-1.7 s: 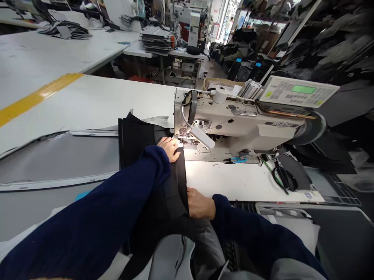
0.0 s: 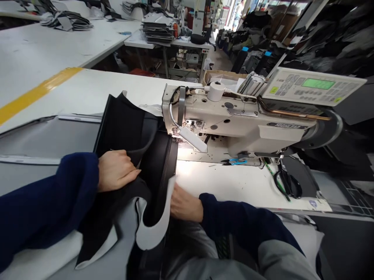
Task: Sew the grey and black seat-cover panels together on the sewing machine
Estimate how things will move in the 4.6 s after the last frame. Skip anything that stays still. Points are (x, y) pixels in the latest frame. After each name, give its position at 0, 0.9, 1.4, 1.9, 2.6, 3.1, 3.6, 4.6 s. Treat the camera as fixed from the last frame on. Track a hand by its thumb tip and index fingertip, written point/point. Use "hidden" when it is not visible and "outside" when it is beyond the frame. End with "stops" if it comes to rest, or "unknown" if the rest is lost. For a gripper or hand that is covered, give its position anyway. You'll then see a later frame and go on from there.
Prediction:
grey and black seat-cover panels: (120, 144) (124, 157) (124, 152) (122, 153) (123, 163) (125, 147) (123, 148) (113, 155)
left hand: (140, 173)/(129, 182) (171, 171)/(171, 160) (175, 162)/(176, 154) (185, 186)/(180, 164) (176, 179)/(173, 163) (179, 162)/(174, 163) (191, 197)/(185, 180) (165, 186)/(172, 176)

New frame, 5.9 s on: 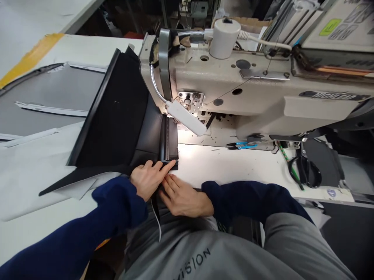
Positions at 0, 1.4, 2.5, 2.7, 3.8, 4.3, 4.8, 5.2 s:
grey and black seat-cover panels: (102, 132) (97, 120) (89, 110) (87, 108) (88, 96) (90, 95) (86, 94) (91, 95)
left hand: (160, 171)/(171, 161) (164, 156)/(171, 148) (169, 141)/(173, 139) (169, 138)/(172, 139) (170, 139)/(168, 143) (164, 137)/(172, 128) (169, 145)/(174, 131) (166, 135)/(171, 130)
right hand: (167, 198)/(162, 189) (176, 170)/(173, 168) (173, 153)/(174, 152) (174, 149)/(174, 149) (178, 146)/(172, 138) (174, 146)/(173, 141) (177, 131)/(180, 140) (170, 154)/(172, 142)

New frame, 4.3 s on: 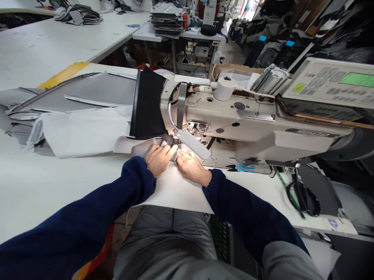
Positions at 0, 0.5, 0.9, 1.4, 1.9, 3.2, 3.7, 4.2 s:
left hand: (167, 156)/(175, 148) (172, 164)/(177, 151) (169, 154)/(173, 149) (170, 156)/(175, 153) (170, 156)/(177, 150) (167, 148)/(175, 148) (167, 148)/(174, 150) (168, 145)/(172, 148)
right hand: (176, 165)/(175, 160) (180, 151)/(182, 160) (171, 173)/(174, 161) (168, 178)/(173, 160) (165, 182)/(172, 164) (162, 174)/(166, 155) (157, 173)/(161, 155) (151, 173)/(158, 159)

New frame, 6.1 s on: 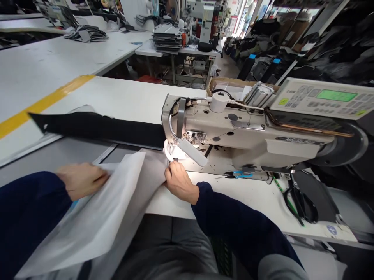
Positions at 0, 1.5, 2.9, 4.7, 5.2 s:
grey and black seat-cover panels: (111, 175) (105, 167) (102, 166) (106, 154) (107, 154)
left hand: (118, 171)/(110, 178) (170, 155)/(174, 155) (171, 153)/(173, 155) (172, 151)/(174, 153) unknown
right hand: (167, 176)/(168, 173) (174, 169)/(175, 170) (177, 172)/(178, 166) (171, 169)/(170, 171) (172, 167)/(170, 165)

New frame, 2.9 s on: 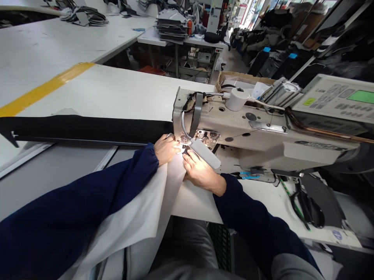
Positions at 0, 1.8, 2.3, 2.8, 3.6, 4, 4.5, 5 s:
grey and black seat-cover panels: (105, 163) (109, 150) (110, 150) (110, 150) (100, 153) (93, 148) (83, 150) (91, 166)
right hand: (183, 171)/(184, 165) (177, 168)/(176, 170) (177, 166)/(175, 164) (171, 172)/(170, 171) (170, 172)/(169, 163) (147, 180)/(155, 166) (156, 213)/(154, 187) (134, 235)/(139, 234)

